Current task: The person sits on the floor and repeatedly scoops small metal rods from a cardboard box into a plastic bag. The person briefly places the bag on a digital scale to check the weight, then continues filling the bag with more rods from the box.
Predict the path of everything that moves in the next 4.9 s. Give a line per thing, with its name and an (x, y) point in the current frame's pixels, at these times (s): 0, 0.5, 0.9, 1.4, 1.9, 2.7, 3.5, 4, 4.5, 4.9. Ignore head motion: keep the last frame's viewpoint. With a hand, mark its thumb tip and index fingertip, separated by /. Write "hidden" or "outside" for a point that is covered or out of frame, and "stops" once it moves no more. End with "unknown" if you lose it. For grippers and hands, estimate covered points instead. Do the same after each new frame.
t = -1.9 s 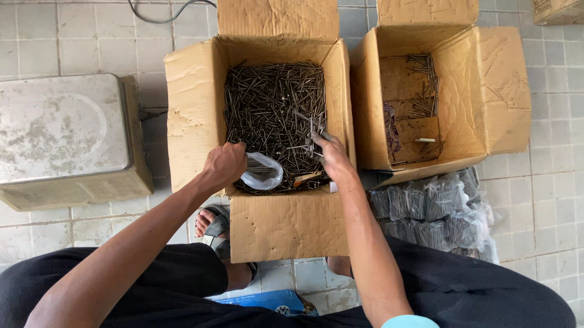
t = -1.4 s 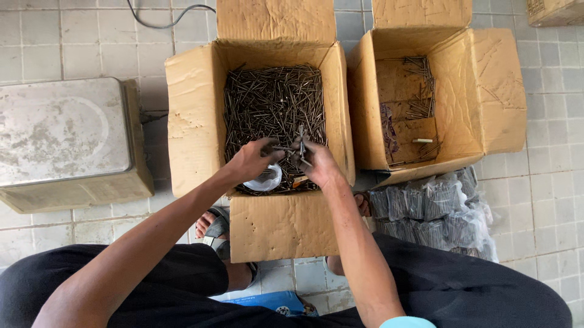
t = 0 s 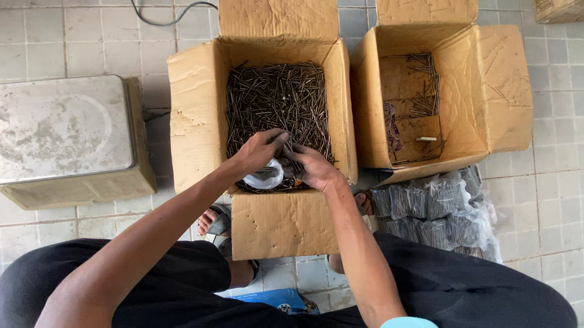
small clear plastic bag: (265, 175) (264, 172) (264, 176) (260, 178) (255, 169) (262, 173) (261, 162) (258, 152) (256, 146) (255, 144)
handful of small metal rods: (289, 150) (286, 144) (285, 136) (273, 149) hidden hidden hidden hidden hidden hidden
left hand: (286, 135)/(290, 132) (250, 169)/(246, 147) (263, 176)/(261, 170) (250, 170)/(247, 146) (246, 169)/(243, 172) (245, 182)/(242, 155) (240, 167)/(242, 147) stops
right hand: (282, 155)/(278, 149) (270, 145)/(283, 139) (279, 140)/(279, 130) (264, 158)/(263, 149) (263, 188)/(260, 180) (281, 176)/(282, 166) (290, 128)/(303, 117) (272, 94)/(280, 66) (272, 95)/(283, 73) (283, 88)/(282, 76)

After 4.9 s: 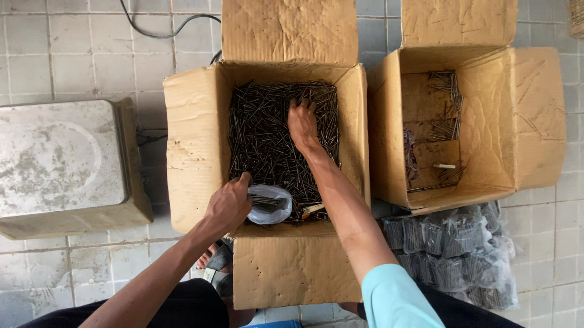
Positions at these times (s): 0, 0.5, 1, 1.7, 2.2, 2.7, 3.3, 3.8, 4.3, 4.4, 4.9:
small clear plastic bag: (268, 204) (265, 208) (264, 225) outside stops
handful of small metal rods: (302, 102) (302, 109) (314, 138) (310, 185) (319, 187) (311, 186) (323, 192) (325, 175) (312, 186) (312, 182) (308, 193)
left hand: (246, 202)/(247, 182) (247, 204)/(247, 182) (250, 201)/(250, 179) (310, 218)/(307, 162) (300, 195)/(306, 185) (291, 193)/(296, 182) (323, 209)/(327, 187) (312, 173)/(329, 185) (306, 172)/(324, 178) (307, 172)/(324, 177) (313, 183)/(298, 175)
right hand: (296, 114)/(295, 101) (299, 117)/(302, 106) (309, 145)/(319, 140) (315, 182)/(317, 173) (316, 186)/(316, 174) (313, 178)/(310, 175) (331, 172)/(323, 171) (325, 184)/(322, 173) (301, 198)/(312, 188) (304, 197)/(313, 190) (312, 179)/(309, 175)

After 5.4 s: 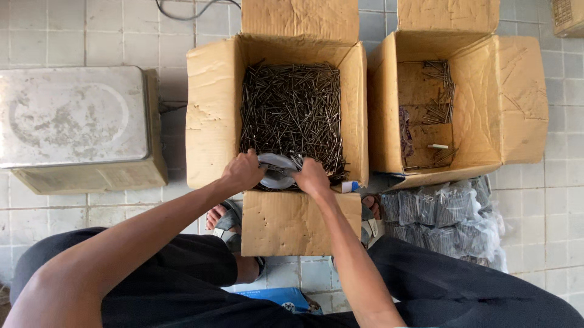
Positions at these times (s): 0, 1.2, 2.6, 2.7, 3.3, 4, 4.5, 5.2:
handful of small metal rods: (295, 162) (266, 161) hidden hidden hidden hidden hidden hidden
left hand: (264, 172)/(251, 156) (253, 180)/(254, 158) (260, 178)/(257, 172) (260, 178)/(257, 171) (259, 173)/(260, 163) (258, 183)/(259, 169) stops
right hand: (289, 179)/(302, 168) (265, 167)/(265, 161) (279, 186)/(278, 189) (288, 183)/(289, 177) (304, 177)/(301, 168) (271, 128)/(279, 100) (267, 116)/(272, 96) (267, 118)/(272, 93)

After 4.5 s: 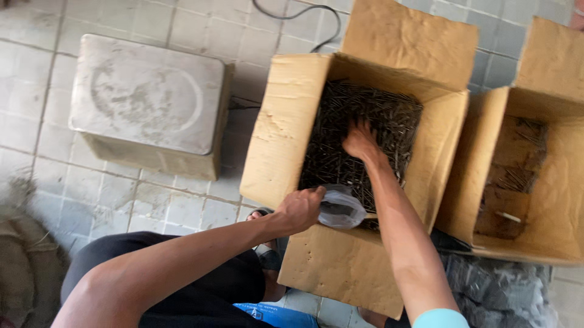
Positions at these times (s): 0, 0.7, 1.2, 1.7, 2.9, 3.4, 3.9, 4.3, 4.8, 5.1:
handful of small metal rods: hidden hidden hidden (360, 126) (395, 185) (399, 190) (417, 189) (420, 188) (408, 190) (412, 193)
left hand: (313, 211)/(321, 197) (316, 213)/(324, 197) (319, 211)/(323, 197) (321, 211)/(324, 198) (324, 207)/(330, 195) (342, 197)/(345, 186) (411, 191)/(401, 181) (410, 187)/(406, 179) (401, 185)/(398, 178) (412, 189)/(405, 180)
right hand: (340, 142)/(350, 122) (340, 145)/(352, 120) (338, 143)/(349, 118) (341, 147)/(350, 128) (392, 188)/(397, 182) (398, 192)/(396, 187) (414, 199)/(411, 187) (410, 199)/(405, 190) (412, 199)/(408, 188) (407, 201)/(405, 190)

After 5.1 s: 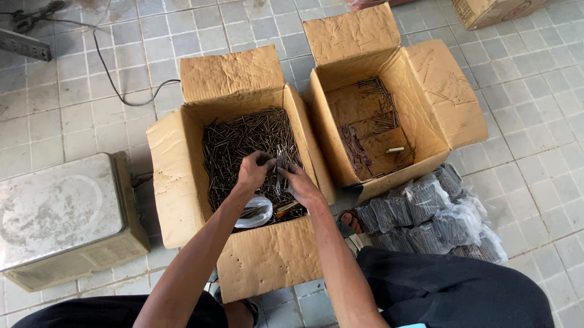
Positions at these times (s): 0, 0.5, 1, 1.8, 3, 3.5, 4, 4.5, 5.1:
handful of small metal rods: (280, 168) (277, 171) (275, 170) (272, 160) (234, 209) hidden hidden hidden hidden
left hand: (280, 164)/(274, 162) (279, 156)/(278, 151) (274, 156)/(273, 154) (258, 160)/(274, 161) (230, 216)/(229, 210) (233, 212)/(234, 207) (232, 212)/(234, 205) (231, 211)/(232, 206) (229, 219)/(225, 203)
right hand: (275, 174)/(273, 168) (270, 175)/(269, 167) (271, 170)/(270, 167) (266, 168)/(268, 166) (233, 219)/(231, 204) (246, 221)/(243, 221) (240, 211)/(246, 219) (251, 206)/(245, 187) (259, 202)/(259, 194)

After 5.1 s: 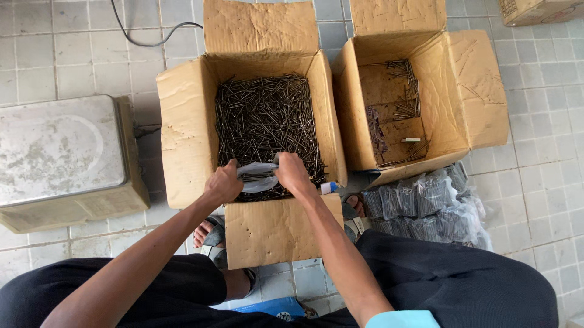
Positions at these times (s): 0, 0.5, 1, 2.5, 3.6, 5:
small clear plastic bag: (257, 177) (261, 178) (260, 178) (258, 179) (260, 179) (270, 180)
handful of small metal rods: hidden hidden hidden (301, 108) (304, 135) (284, 140)
left hand: (241, 187)/(236, 169) (239, 177)/(237, 162) (239, 176)/(237, 162) (237, 177)/(236, 163) (239, 176)/(237, 164) (267, 111)/(283, 126)
right hand: (276, 174)/(276, 166) (294, 146)/(301, 135) (277, 111)/(300, 102) (295, 119)/(296, 110) (302, 134)/(305, 130) (287, 146)/(282, 146)

